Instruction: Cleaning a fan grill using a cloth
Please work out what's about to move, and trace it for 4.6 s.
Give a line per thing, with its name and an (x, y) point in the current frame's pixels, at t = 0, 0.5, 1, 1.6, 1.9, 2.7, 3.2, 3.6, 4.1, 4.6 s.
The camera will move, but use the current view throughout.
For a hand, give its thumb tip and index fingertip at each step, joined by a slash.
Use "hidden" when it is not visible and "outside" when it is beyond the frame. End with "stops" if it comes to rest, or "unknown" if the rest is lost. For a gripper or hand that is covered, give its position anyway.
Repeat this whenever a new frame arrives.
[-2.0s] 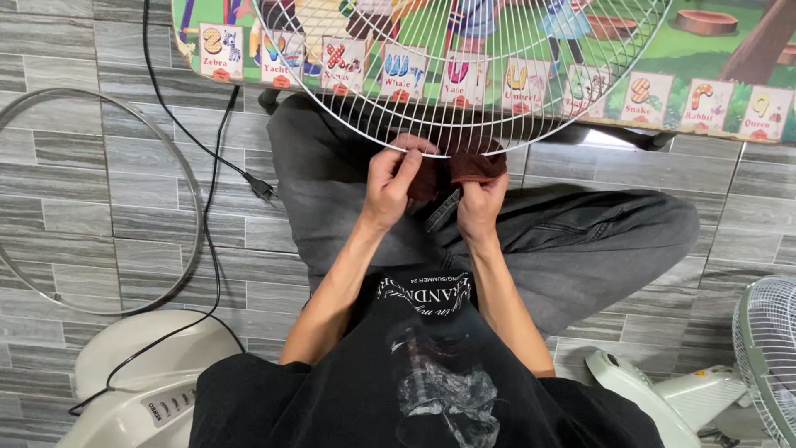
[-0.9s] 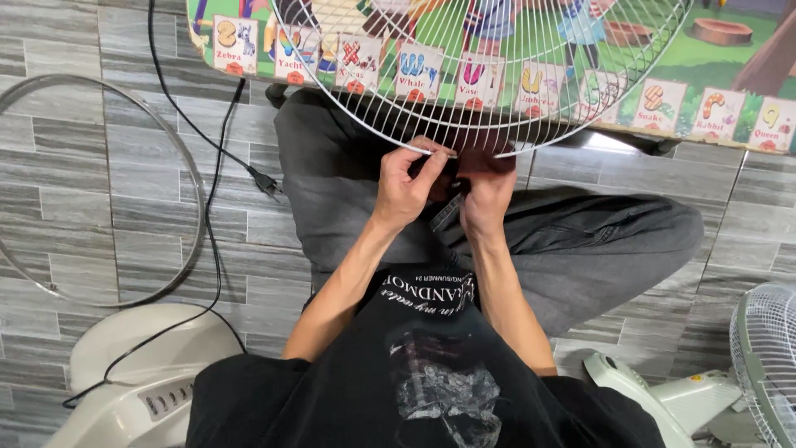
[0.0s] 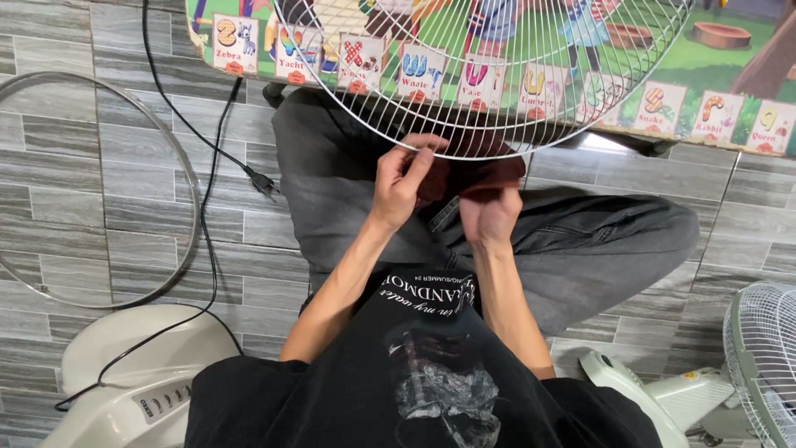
white wire fan grill: (479, 57) (477, 53) (474, 55) (471, 53) (472, 58) (467, 60) stops
dark maroon cloth: (483, 172) (485, 155) (495, 165) (495, 164) (495, 167) (499, 154) (496, 139) (502, 166) (509, 157) (510, 161)
left hand: (430, 151)/(445, 151) (442, 155)/(448, 160) (443, 152)/(451, 158) (443, 149)/(452, 158) (446, 149)/(453, 156) (445, 151)/(453, 157) (446, 147)/(454, 154) (444, 148)/(452, 151) (471, 152)/(475, 152) (470, 155)/(475, 156)
right hand: (501, 166)/(494, 148) (483, 149)/(497, 147) (465, 162)/(503, 141) (470, 156)/(503, 140) (474, 160)/(499, 146) (482, 151)/(508, 138) (490, 133)/(509, 120) (480, 160)/(508, 152) (486, 153)/(517, 141) (484, 159)/(518, 142)

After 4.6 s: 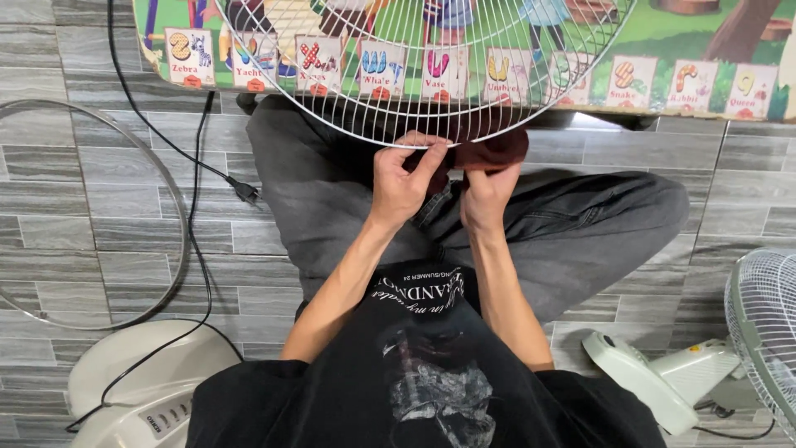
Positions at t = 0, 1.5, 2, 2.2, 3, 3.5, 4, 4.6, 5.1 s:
dark maroon cloth: (488, 149) (486, 148) (478, 152) (475, 131) (486, 152) (484, 131) (489, 152) (484, 127) (492, 145)
right hand: (461, 149)/(493, 129) (464, 145)/(491, 138) (507, 135)/(486, 139) (468, 128)/(478, 128) (463, 149)/(491, 137) (465, 130)/(489, 115) (461, 148)/(491, 132) (484, 124)/(491, 124) (466, 145)/(496, 130)

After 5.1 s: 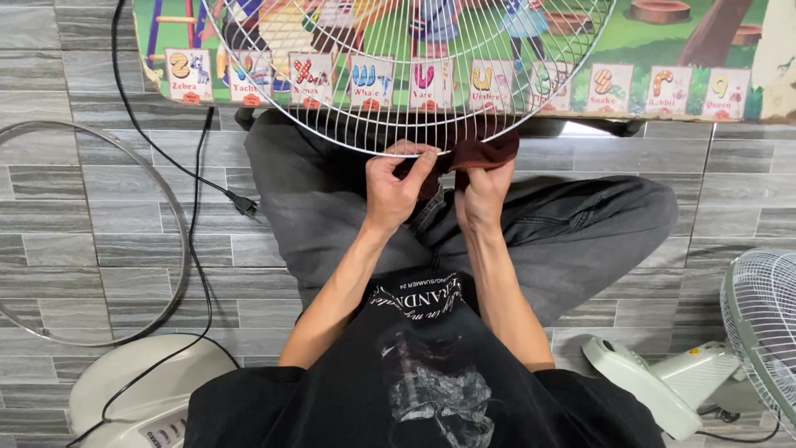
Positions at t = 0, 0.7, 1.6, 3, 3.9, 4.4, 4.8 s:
dark maroon cloth: (481, 149) (480, 138) (476, 152) (453, 169) (441, 142) (457, 160) (455, 150)
left hand: (434, 155)/(437, 156) (433, 155)/(435, 155) (434, 155)/(436, 154) (399, 159)/(403, 159) (411, 156)/(416, 155) stops
right hand: (456, 150)/(485, 134) (460, 133)/(482, 129) (460, 153)/(483, 146) (430, 168)/(449, 161) (438, 140)/(448, 141) (430, 160)/(459, 146) (430, 152)/(457, 134)

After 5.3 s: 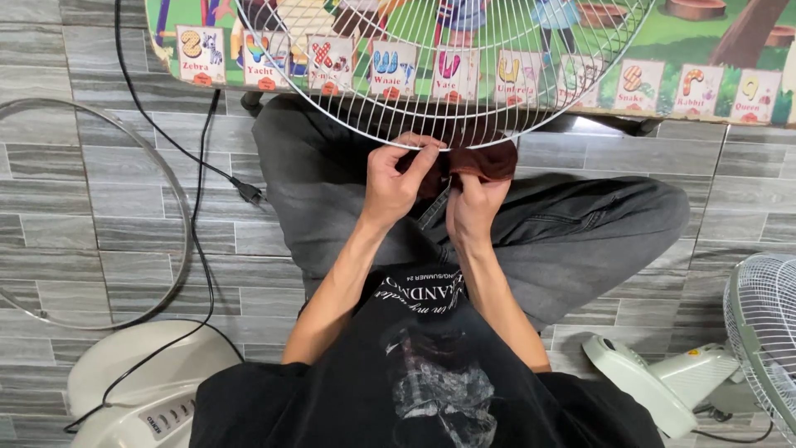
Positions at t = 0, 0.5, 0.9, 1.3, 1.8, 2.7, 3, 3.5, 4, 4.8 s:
dark maroon cloth: (480, 159) (476, 136) (484, 138) (487, 156) (489, 153) (489, 159) (490, 151) (486, 135) (489, 159) (485, 132)
right hand: (455, 156)/(478, 144) (470, 129)/(486, 119) (457, 145)/(483, 127) (453, 157)/(484, 131) (462, 153)/(487, 138) (467, 155)/(492, 149) (468, 147)/(492, 139) (469, 128)/(496, 113) (469, 162)/(499, 138) (475, 125)/(497, 116)

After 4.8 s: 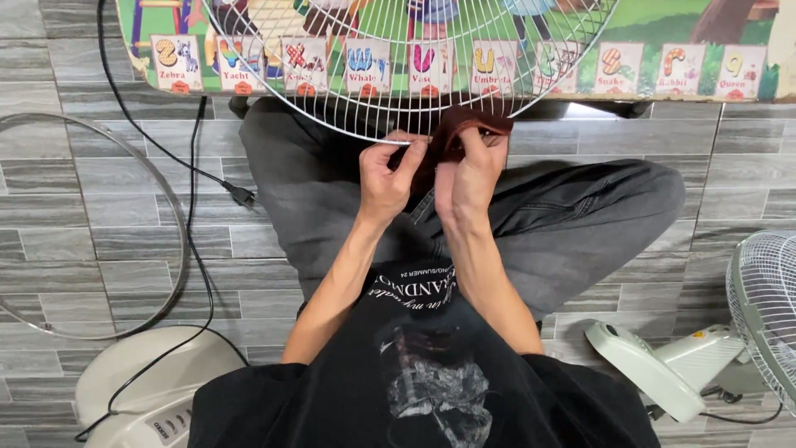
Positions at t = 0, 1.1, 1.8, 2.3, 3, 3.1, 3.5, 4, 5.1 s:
dark maroon cloth: (468, 123) (484, 136) (471, 129) (480, 142) (487, 135) (483, 131) (485, 128) (487, 141) (492, 138)
left hand: (423, 143)/(429, 147) (430, 144)/(435, 147) (431, 144)/(435, 148) (428, 142)/(438, 138) (445, 149)/(446, 150) (445, 150)/(446, 152) (447, 148)/(449, 149) (447, 147)/(453, 141) (451, 147)/(455, 143)
right hand: (457, 117)/(480, 106) (461, 141)/(488, 129) (461, 126)/(481, 120) (459, 148)/(485, 135) (466, 142)/(489, 126) (472, 131)/(494, 119) (472, 135)/(491, 125) (471, 144)/(494, 132) (471, 145)/(492, 134)

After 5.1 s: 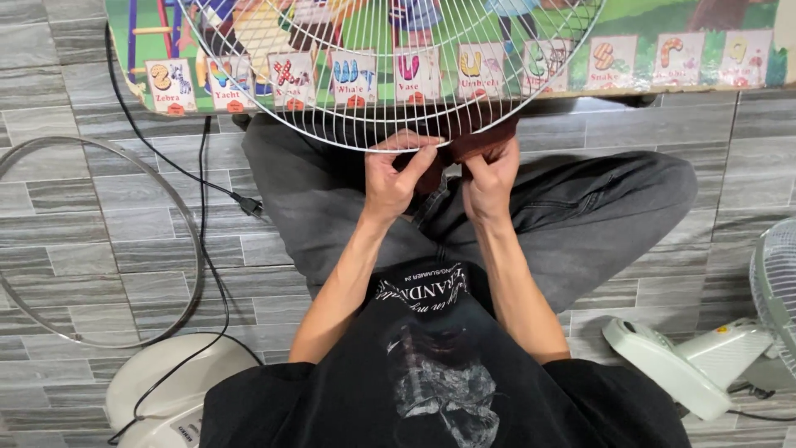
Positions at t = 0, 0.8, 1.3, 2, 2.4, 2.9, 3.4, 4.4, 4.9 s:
white wire fan grill: (392, 53) (386, 47) (384, 48) (382, 46) (378, 49) (379, 48) (379, 50) (379, 63) (382, 69)
dark maroon cloth: (479, 137) (481, 147) (474, 133) (472, 123) (472, 126) (465, 126) (479, 131) (476, 136) (508, 154)
left hand: (436, 149)/(440, 145) (433, 150)/(436, 147) (432, 148)/(436, 145) (430, 151)/(434, 148) (431, 151)/(431, 148) (431, 151)/(432, 149) (432, 150)/(434, 147) (430, 150)/(434, 146) (407, 148)/(421, 132)
right hand: (459, 146)/(478, 133) (472, 159)/(490, 146) (452, 149)/(477, 128) (471, 114)/(481, 117) (463, 125)/(479, 121) (460, 123)/(472, 125) (462, 139)/(476, 137) (460, 147)/(470, 143) (547, 140)/(523, 120)

